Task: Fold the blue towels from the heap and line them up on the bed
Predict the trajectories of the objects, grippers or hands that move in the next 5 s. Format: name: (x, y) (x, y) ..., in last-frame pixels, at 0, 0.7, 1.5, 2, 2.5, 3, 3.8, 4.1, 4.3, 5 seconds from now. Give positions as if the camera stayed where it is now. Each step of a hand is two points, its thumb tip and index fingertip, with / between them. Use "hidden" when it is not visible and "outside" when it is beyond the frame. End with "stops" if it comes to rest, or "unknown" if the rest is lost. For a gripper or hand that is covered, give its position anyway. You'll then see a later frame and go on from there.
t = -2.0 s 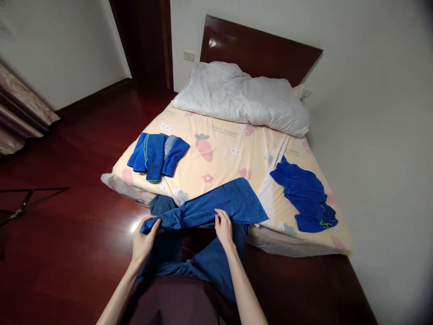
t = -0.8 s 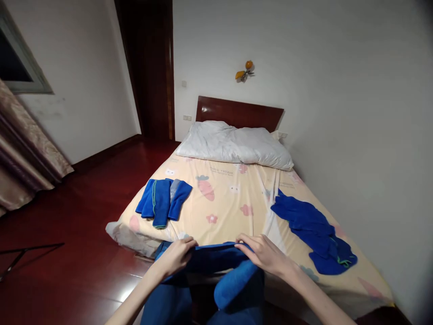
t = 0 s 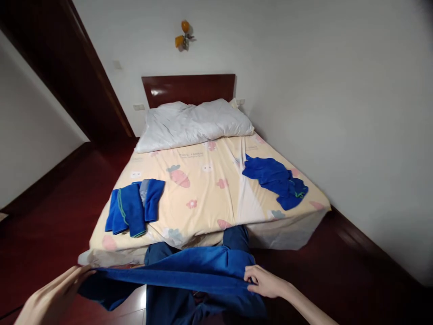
blue towel: (179, 273) (190, 247) (214, 231) (221, 213) (217, 180) (217, 202) (214, 208) (215, 209) (215, 205) (215, 204)
right hand: (252, 291)/(248, 287) (270, 229)/(267, 230) (307, 210)/(304, 211) (289, 179)/(288, 180) (276, 182)/(276, 181) (272, 211)/(271, 212) (253, 181)/(250, 179) (253, 179)/(252, 180) (253, 177)/(252, 178) (248, 182)/(250, 178)

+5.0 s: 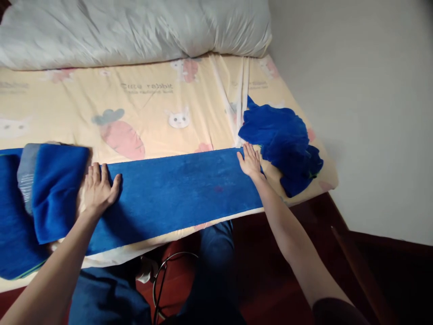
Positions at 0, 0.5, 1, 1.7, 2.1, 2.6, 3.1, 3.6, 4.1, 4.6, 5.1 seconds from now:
blue towel: (181, 191) (181, 191) (181, 191) (181, 191) (181, 191) (181, 191) (191, 191) (188, 191) (187, 193) (192, 195) hidden
left hand: (119, 176)/(103, 164) (156, 215)/(151, 194) (116, 232)/(102, 213) outside/(89, 323) outside/(92, 319) (104, 324)/(107, 301) (184, 162)/(187, 158) (186, 155)/(185, 154) (191, 149)/(188, 146) unknown
right hand: (240, 152)/(244, 143) (204, 197)/(205, 179) (255, 189)/(259, 175) (191, 275)/(192, 247) (191, 262)/(195, 233) unknown

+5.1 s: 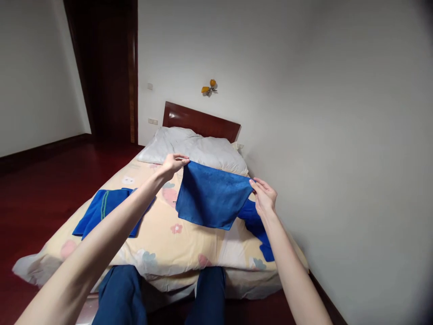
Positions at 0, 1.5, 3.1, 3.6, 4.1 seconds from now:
blue towel: (211, 195) (202, 230) (191, 228) (191, 229) (190, 232)
left hand: (194, 161)/(189, 160) (183, 191)/(180, 187) (164, 252)/(162, 254) (167, 247)/(163, 252) (176, 207)/(173, 210)
right hand: (250, 180)/(254, 179) (234, 201)/(236, 200) (213, 257)/(213, 260) (213, 249)/(213, 256) (207, 211)/(209, 217)

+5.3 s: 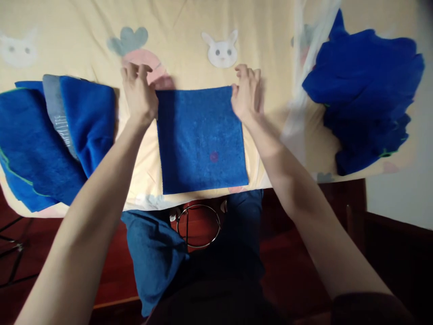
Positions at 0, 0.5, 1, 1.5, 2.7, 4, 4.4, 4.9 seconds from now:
blue towel: (202, 139) (203, 143) (201, 150) (200, 150) (199, 154) (200, 177) stops
left hand: (165, 84)/(156, 77) (179, 175)/(182, 158) (166, 194)/(173, 183) (159, 190)/(165, 182) (163, 195)/(157, 189) (156, 212)/(167, 202) (158, 214)/(160, 206) (160, 205)/(158, 199)

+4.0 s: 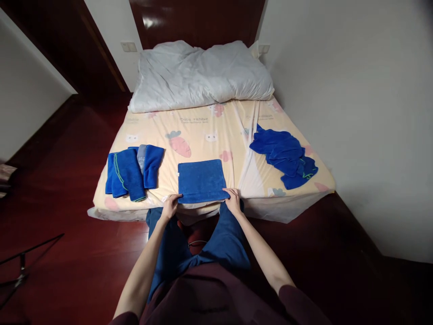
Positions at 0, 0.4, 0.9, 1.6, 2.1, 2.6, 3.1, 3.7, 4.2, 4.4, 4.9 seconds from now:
left hand: (176, 201)/(183, 196) (179, 198)/(179, 198) (180, 196)/(178, 196) (188, 203)/(192, 194) (184, 201)/(191, 190) (179, 209)/(188, 196) (177, 200)/(180, 196) (178, 195)/(176, 193) (185, 202)/(188, 194) (187, 203)/(192, 192) (182, 200)/(189, 190)
right hand: (228, 198)/(221, 189) (227, 193)/(227, 189) (225, 191)/(228, 188) (217, 198)/(213, 190) (219, 197)/(213, 188) (223, 202)/(214, 195) (224, 195)/(221, 190) (223, 189)/(226, 185) (221, 193)/(217, 186) (214, 199)/(209, 190) (219, 195)/(211, 186)

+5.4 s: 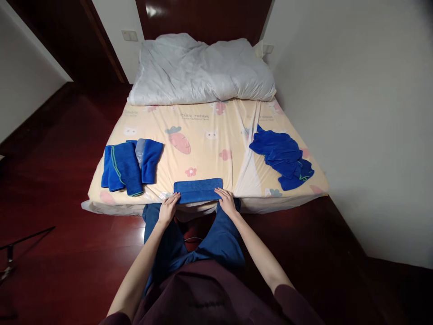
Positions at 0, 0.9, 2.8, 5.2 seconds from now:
blue towel: (198, 190) (197, 189) (200, 188) (142, 164)
left hand: (173, 206)/(182, 195) (174, 190)/(172, 187) (180, 182)/(175, 188) (179, 235)/(184, 232)
right hand: (222, 200)/(213, 191) (218, 185)/(220, 180) (216, 193)/(214, 187) (273, 183)/(272, 178)

